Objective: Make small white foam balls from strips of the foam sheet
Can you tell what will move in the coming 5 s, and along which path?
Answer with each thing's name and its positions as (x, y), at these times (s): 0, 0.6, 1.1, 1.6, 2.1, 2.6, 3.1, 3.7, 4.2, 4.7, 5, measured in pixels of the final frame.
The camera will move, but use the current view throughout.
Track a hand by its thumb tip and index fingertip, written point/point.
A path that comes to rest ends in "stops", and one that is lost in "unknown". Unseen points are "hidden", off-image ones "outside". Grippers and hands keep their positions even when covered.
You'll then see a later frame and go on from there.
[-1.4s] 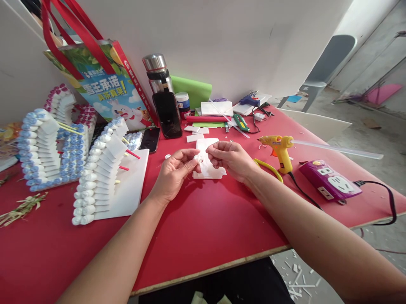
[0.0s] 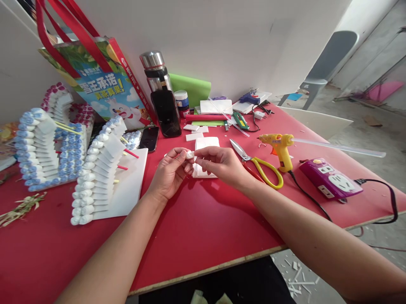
small white foam ball: (190, 155) (189, 154) (192, 155) (192, 155) (192, 155) (192, 155) (192, 155) (192, 155) (188, 157) (191, 165) (191, 164)
left hand: (188, 152)/(189, 154) (189, 153)/(188, 154) (191, 154)/(188, 153) (191, 154)/(188, 154) (191, 154)/(189, 154) (191, 154)/(189, 154) (190, 154)/(189, 154) (191, 155)/(189, 155) (187, 155)/(188, 157) (189, 161)/(202, 154) (190, 162)/(203, 152)
right hand: (195, 161)/(193, 156) (196, 167)/(189, 157) (194, 168)/(191, 166) (194, 169)/(190, 167) (194, 170)/(188, 166) (194, 170)/(189, 166) (193, 171)/(189, 166) (196, 169)/(189, 160) (200, 151)/(209, 156) (204, 146)/(211, 155) (208, 143)/(211, 150)

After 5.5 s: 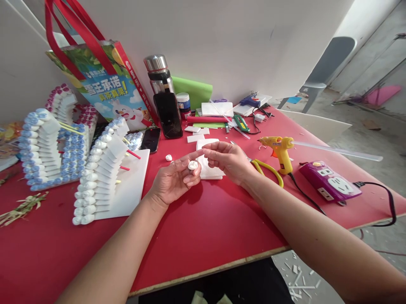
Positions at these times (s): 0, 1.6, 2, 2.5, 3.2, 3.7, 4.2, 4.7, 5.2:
small white foam ball: (193, 165) (200, 159) (201, 160) (201, 164) (204, 162) (201, 160) (199, 159) (199, 166) (200, 166)
scissors with red and yellow handles: (255, 163) hidden (229, 172) (222, 172) (227, 172) (244, 159) (235, 167) (225, 174) (226, 176)
left hand: (191, 161)/(204, 153) (197, 161)/(198, 156) (198, 161)/(199, 159) (201, 164)/(202, 160) (202, 163)/(202, 160) (198, 163)/(198, 156) (198, 160)/(200, 155) (199, 162)/(202, 161) (200, 162)/(203, 163)

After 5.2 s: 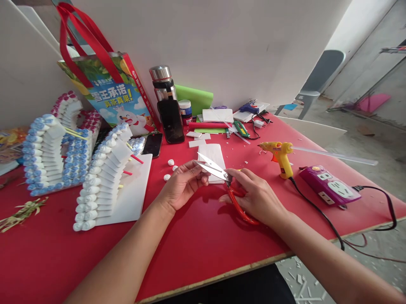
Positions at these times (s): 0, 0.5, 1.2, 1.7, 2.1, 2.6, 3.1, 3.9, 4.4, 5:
small white foam ball: (204, 170) (204, 170) (206, 166) (208, 170) (208, 175) (204, 173) (206, 173) (174, 148) (165, 169) (165, 166)
scissors with red and yellow handles: (229, 180) (229, 180) (246, 165) (246, 167) (249, 165) stops
left hand: (204, 166)/(206, 167) (203, 166)/(205, 168) (204, 169)/(205, 163) (213, 174)/(215, 166) (216, 180)/(217, 175) (216, 178)/(216, 171) (217, 179)/(216, 173) (176, 153)/(176, 149) (167, 168)/(168, 170) (162, 162)/(167, 163)
right hand: (223, 195)/(226, 173) (225, 193)/(226, 174) (247, 173)/(249, 158) (246, 173)/(248, 166) (213, 171)/(216, 183) (213, 168)/(214, 176) (211, 168)/(216, 179) (220, 153)/(212, 169) (214, 161)/(211, 172) (217, 160)/(212, 171)

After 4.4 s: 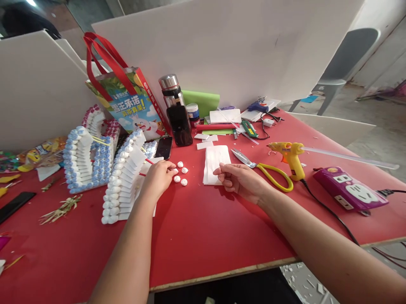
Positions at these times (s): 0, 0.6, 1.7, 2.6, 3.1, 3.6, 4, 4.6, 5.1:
left hand: (177, 169)/(178, 171) (172, 164)/(177, 165) (172, 156)/(170, 163) (183, 167)/(184, 177) (191, 171)/(194, 174) (205, 161)/(197, 176) (235, 127)/(226, 142) (195, 139)/(193, 151) (199, 160)/(199, 159)
right hand: (220, 164)/(217, 174) (222, 163)/(217, 173) (221, 167)/(219, 173) (186, 152)/(178, 154) (183, 153)/(173, 151) (225, 141)/(227, 154) (251, 123)/(242, 127) (219, 165)/(216, 163) (212, 181)/(213, 175)

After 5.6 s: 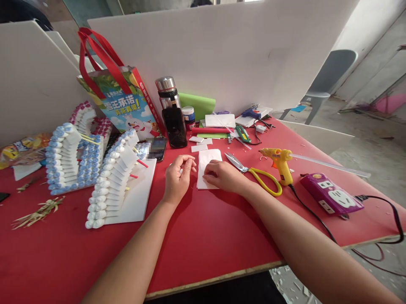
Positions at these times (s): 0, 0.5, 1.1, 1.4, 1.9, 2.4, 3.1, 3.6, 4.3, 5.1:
thin white foam sheet piece: (209, 162) (209, 162) (209, 162) (209, 169) (210, 170) (211, 170) (216, 168) (212, 186) (215, 177) (218, 176)
left hand: (193, 161)/(195, 163) (197, 164)/(198, 160) (196, 164)/(201, 163) (196, 164)/(201, 163) (197, 164)/(201, 163) (197, 165)/(202, 163) (202, 163)/(194, 147) (205, 166)/(202, 152) (201, 163)/(200, 164) (194, 165)/(200, 163)
right hand: (206, 177)/(209, 179) (212, 166)/(213, 171) (208, 185)/(210, 180) (212, 174)/(211, 179) (216, 176)/(215, 180) (217, 175)/(217, 180) (228, 148)/(230, 150) (209, 172)/(215, 175) (209, 168)/(208, 164) (217, 160)/(216, 160)

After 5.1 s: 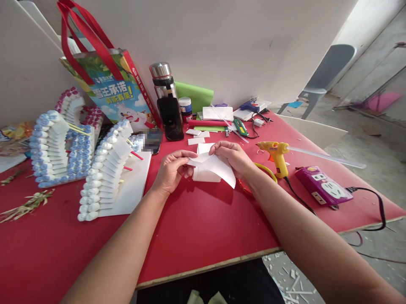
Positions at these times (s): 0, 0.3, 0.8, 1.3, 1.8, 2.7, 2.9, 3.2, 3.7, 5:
thin white foam sheet piece: (215, 168) (216, 170) (215, 175) (212, 165) (212, 167) (212, 168) (224, 180) (226, 182) (205, 162) (231, 181)
left hand: (190, 158)/(197, 156) (200, 159)/(203, 157) (202, 161)/(204, 160) (192, 159)/(198, 153) (193, 159)/(198, 153) (189, 163)/(194, 165) (198, 169)/(203, 177) (199, 168)/(205, 176) (202, 162)/(202, 162) (202, 166)/(205, 167)
right hand: (213, 152)/(213, 153) (214, 155)/(211, 157) (205, 163)/(207, 163) (210, 155)/(209, 153) (210, 156)/(208, 154) (230, 144)/(225, 144) (215, 145)/(210, 152) (198, 168)/(203, 179) (202, 161)/(209, 171) (206, 163)/(213, 169)

